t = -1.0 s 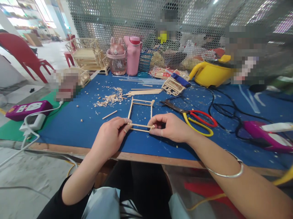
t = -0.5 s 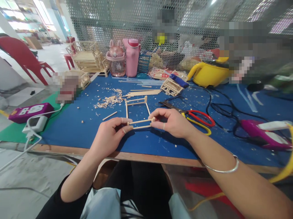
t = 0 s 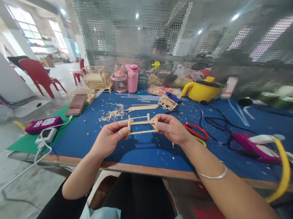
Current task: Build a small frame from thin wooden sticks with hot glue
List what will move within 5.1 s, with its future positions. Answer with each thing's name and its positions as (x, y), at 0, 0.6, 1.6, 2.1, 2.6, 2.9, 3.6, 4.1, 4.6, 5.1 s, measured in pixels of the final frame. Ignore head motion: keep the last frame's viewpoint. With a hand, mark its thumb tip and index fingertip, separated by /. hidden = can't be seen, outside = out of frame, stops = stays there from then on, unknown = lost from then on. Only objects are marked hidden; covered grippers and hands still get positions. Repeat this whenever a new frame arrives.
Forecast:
small wooden stick frame: (142, 124) (143, 125) (143, 119) (141, 115) (140, 113) (143, 108) (148, 112) stops
left hand: (131, 128)/(133, 123) (133, 130)/(133, 128) (136, 122)/(135, 115) (147, 133)/(145, 130) (151, 126)/(151, 125) (153, 119)/(153, 116) (151, 114)/(151, 110) (151, 114)/(152, 110) (152, 114)/(151, 111) (151, 114)/(149, 111)
right hand: (154, 123)/(153, 123) (154, 130)/(155, 129) (151, 114)/(149, 113) (149, 123)/(146, 119) (149, 119)/(150, 119) (150, 117)/(148, 112) (152, 112)/(150, 110) (151, 113)/(150, 110) (152, 114)/(151, 102) (152, 114)/(151, 102)

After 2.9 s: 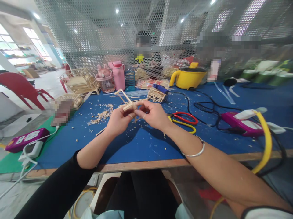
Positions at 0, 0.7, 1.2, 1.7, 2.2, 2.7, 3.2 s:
small wooden stick frame: (127, 103) (133, 107) stops
left hand: (139, 113)/(140, 110) (136, 109)/(136, 104) (136, 109)/(137, 104) (137, 109)/(136, 106) (136, 108)/(134, 106) (137, 108)/(135, 105) (137, 110)/(137, 106)
right hand: (136, 111)/(134, 107) (137, 107)/(135, 105) (136, 108)/(135, 104) (137, 108)/(135, 97) stops

